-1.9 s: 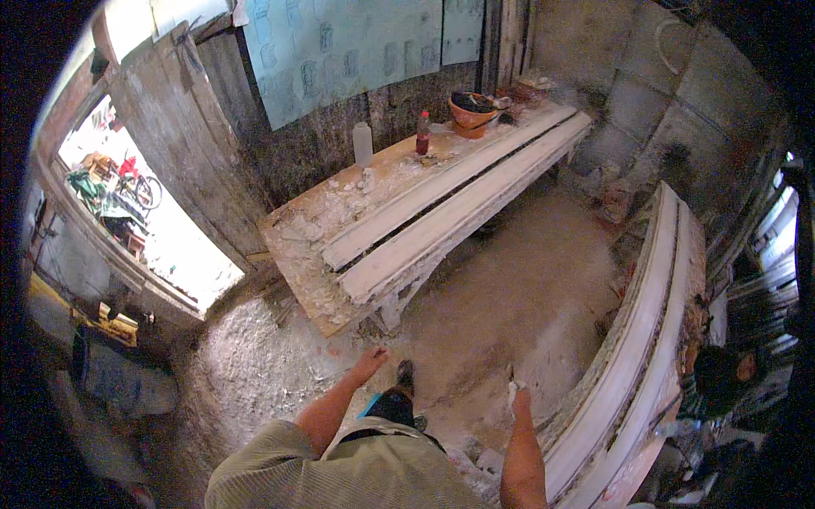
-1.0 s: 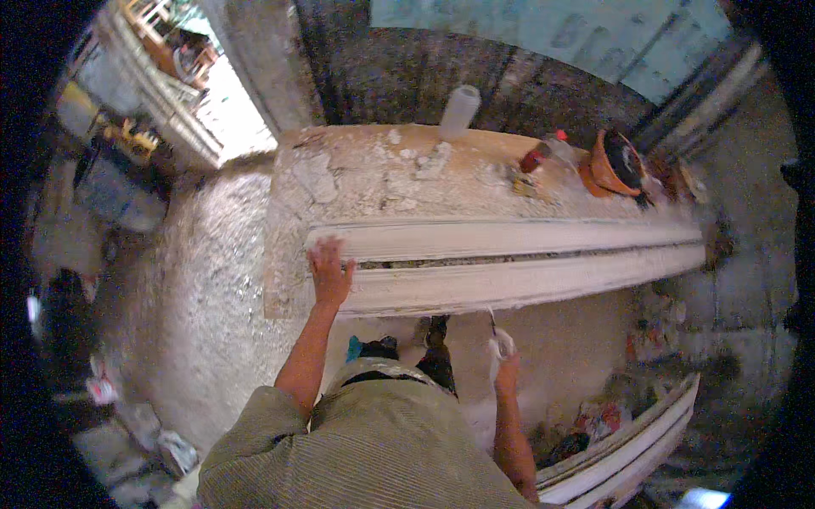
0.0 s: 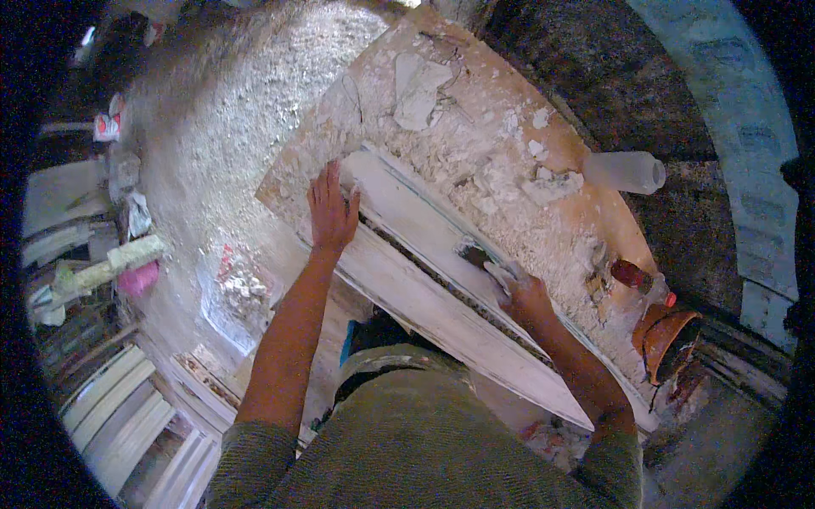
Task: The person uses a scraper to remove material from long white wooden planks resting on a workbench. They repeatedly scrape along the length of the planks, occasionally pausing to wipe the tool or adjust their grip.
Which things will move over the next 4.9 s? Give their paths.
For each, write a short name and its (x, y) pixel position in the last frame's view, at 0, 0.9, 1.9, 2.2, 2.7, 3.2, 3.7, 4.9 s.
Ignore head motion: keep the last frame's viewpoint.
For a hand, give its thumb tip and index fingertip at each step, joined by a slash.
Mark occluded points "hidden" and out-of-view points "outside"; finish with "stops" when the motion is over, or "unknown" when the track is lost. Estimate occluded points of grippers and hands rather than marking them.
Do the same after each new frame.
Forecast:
metal scraper: (480, 260) (475, 247) (466, 241) (463, 240) (445, 223) (447, 229) (432, 210) (406, 179)
white rag: (506, 276) (499, 265) (491, 259) (486, 260) (472, 240) (472, 250) (461, 226) (435, 195)
right hand: (497, 291)/(485, 261) (495, 276)/(481, 249) (483, 261)/(467, 238) (479, 268)/(468, 239) (480, 276)/(466, 241) (460, 266)/(449, 229) (460, 244)/(443, 217) (448, 228)/(446, 205)

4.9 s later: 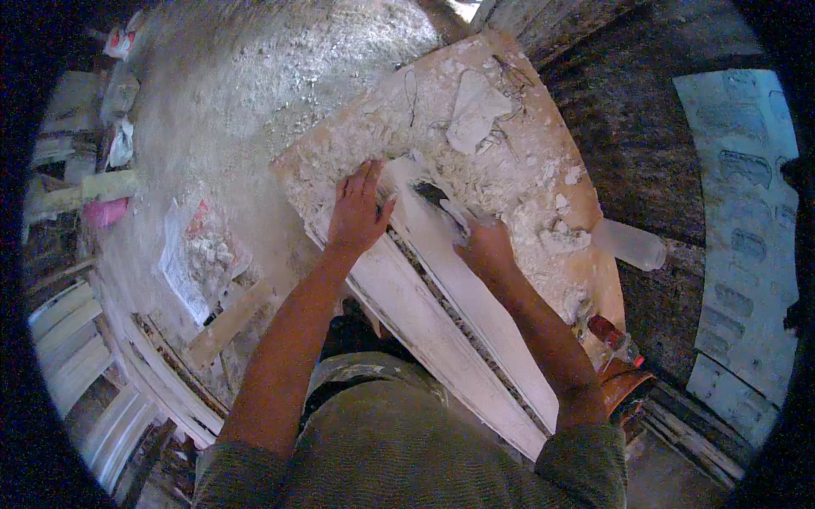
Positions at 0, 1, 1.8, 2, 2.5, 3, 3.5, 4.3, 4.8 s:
metal scraper: (434, 196) (485, 278) (506, 292) (459, 219) (480, 245) (451, 204) (428, 181) (414, 171) (425, 161)
white rag: (458, 220) (500, 299) (512, 317) (467, 241) (489, 273) (462, 230) (443, 205) (443, 174) (456, 168)
left hand: (391, 198)/(376, 163) (388, 198)/(375, 164) (350, 176)/(331, 149) (345, 166)/(324, 145) (360, 181)/(345, 157) (358, 179)/(343, 157) (363, 182)/(344, 160) (369, 189)/(357, 171) (368, 187)/(356, 169)
right hand: (464, 256)/(466, 232) (490, 308)/(498, 293) (503, 311)/(503, 309) (462, 252)/(476, 244) (475, 283)/(492, 273) (458, 246)/(470, 241) (443, 222)/(453, 208) (446, 197)/(450, 185) (448, 192)/(453, 181)

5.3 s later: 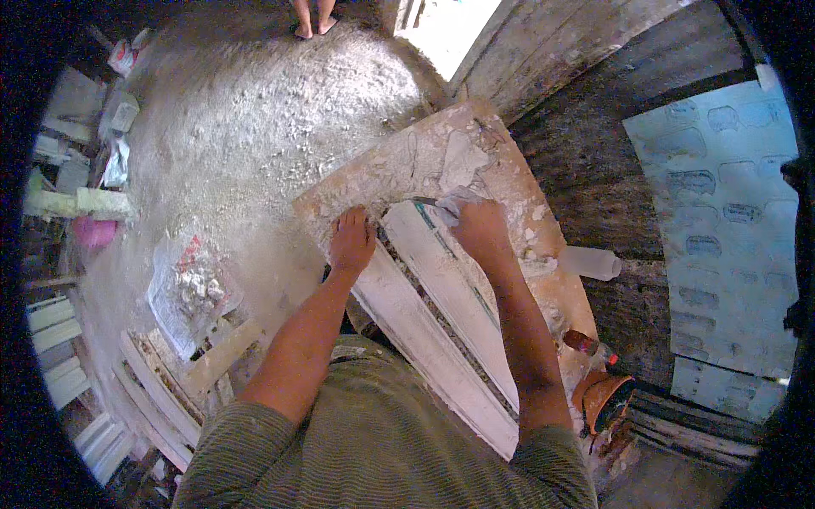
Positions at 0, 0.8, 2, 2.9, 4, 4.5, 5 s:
metal scraper: (428, 201) (405, 201) (389, 241) (462, 316) (391, 217) (421, 269) (421, 269)
white rag: (452, 205) (430, 202) (413, 253) (472, 336) (402, 222) (430, 296) (430, 289)
left hand: (370, 225)/(362, 212) (370, 226)/(363, 207) (356, 224)/(350, 208) (392, 211)/(385, 197) (390, 206)/(395, 201) (393, 196)/(398, 171) (317, 227)/(321, 211)
right hand: (446, 225)/(449, 218) (423, 222)/(429, 210) (411, 265)/(411, 248) (460, 330)/(471, 327) (405, 222)/(418, 223) (421, 297)/(428, 281) (428, 301)/(436, 291)

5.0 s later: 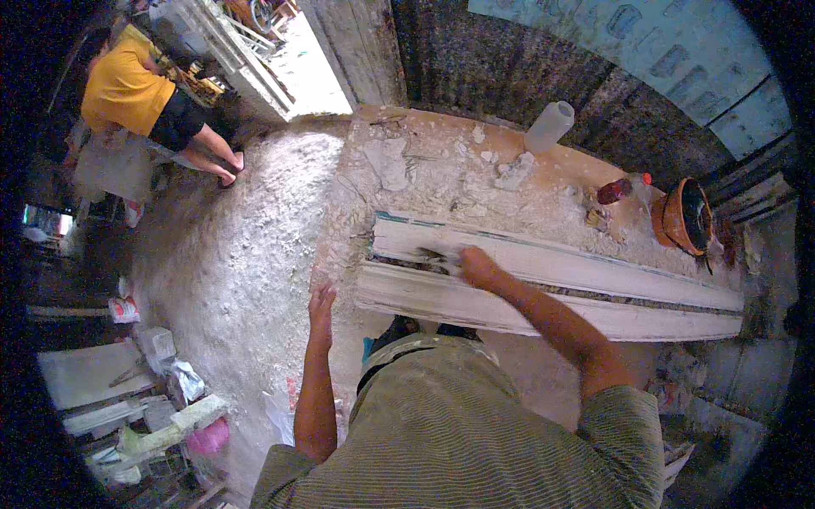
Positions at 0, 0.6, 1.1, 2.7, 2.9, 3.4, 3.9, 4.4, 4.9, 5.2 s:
metal scraper: (434, 256) (403, 251) (439, 256) (505, 264) (549, 274) (379, 253) (442, 220) (515, 235) (509, 232) (594, 247)
white rag: (453, 263) (420, 255) (462, 265) (540, 385) (544, 372) (530, 396) (525, 377) (517, 406) (534, 416) (550, 419)
left hand: (334, 292)/(331, 280) (353, 314)/(345, 301) (328, 296)/(327, 286) (482, 272)/(481, 264) (534, 278)/(529, 270) (372, 255)/(382, 243) (425, 231)/(436, 220) (504, 242)/(504, 232) (502, 241)/(500, 230) (585, 253)/(583, 244)
right hand: (460, 273)/(460, 261) (424, 265)/(426, 257) (458, 276)/(455, 264) (545, 372)/(541, 369) (548, 362)/(546, 359) (531, 384)/(532, 383) (520, 371)/(521, 367) (512, 400)/(514, 398) (531, 411)/(532, 409) (546, 416)/(548, 414)

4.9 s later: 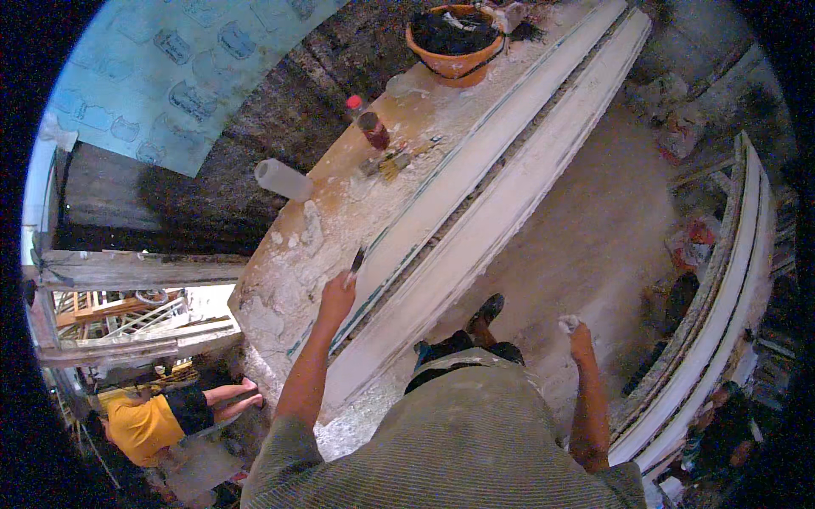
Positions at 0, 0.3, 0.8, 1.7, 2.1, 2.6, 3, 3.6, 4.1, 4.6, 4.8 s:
metal scraper: (355, 263) (426, 176) (472, 119) (562, 31) (572, 21) (576, 26) (596, 14) (603, 1) (595, 13) (597, 13) (616, 1)
white rag: (568, 324) (584, 311) (587, 325) (677, 222) (701, 184) hidden hidden hidden (689, 98) (670, 61) (668, 44)
left hand: (356, 276)/(351, 270) (423, 191)/(418, 186) (473, 128)/(463, 129) (562, 36)/(554, 38) (574, 24)/(567, 24) (576, 29)/(573, 25) (594, 16)/(591, 15) (608, 8)/(604, 8) (603, 21)/(595, 19) (602, 18)/(598, 21) (619, 3)/(616, 5)
right hand: (559, 325)/(560, 321) (576, 314)/(577, 308) (581, 322)/(583, 320) (642, 266)/(638, 272) (695, 177)/(694, 182) (687, 148)/(686, 154) (683, 98)/(683, 102) (686, 97)/(686, 101) (685, 92)/(685, 96) (673, 53)/(672, 58) (662, 31)/(657, 34)

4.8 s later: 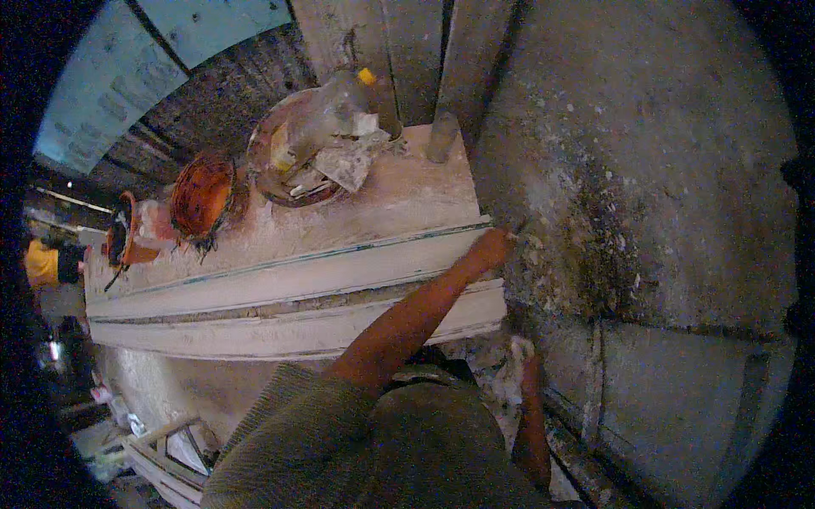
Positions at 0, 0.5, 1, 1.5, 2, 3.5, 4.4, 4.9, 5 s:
metal scraper: (518, 229) (465, 230) (337, 252) (416, 238) (359, 252) (326, 274) (283, 255) (177, 275) (204, 264)
white rag: (517, 365) (494, 247) (357, 258) (445, 242) (384, 244) (348, 273) (305, 257) (187, 272) (214, 260)
left hand: (514, 238)/(511, 235) (298, 303)/(282, 295) (273, 312)/(248, 312) (279, 312)/(253, 312) (286, 313)/(256, 311) (245, 407)/(234, 408) (239, 385)/(229, 382) (205, 370)/(196, 365) (200, 383)/(193, 379)
right hand: (537, 342)/(537, 330) (488, 252)/(492, 235) (367, 272)/(369, 261) (452, 249)/(452, 230) (394, 261)/(386, 247) (345, 280)/(328, 273) (297, 264)/(303, 253) (188, 275)/(190, 270) (218, 262)/(220, 256)

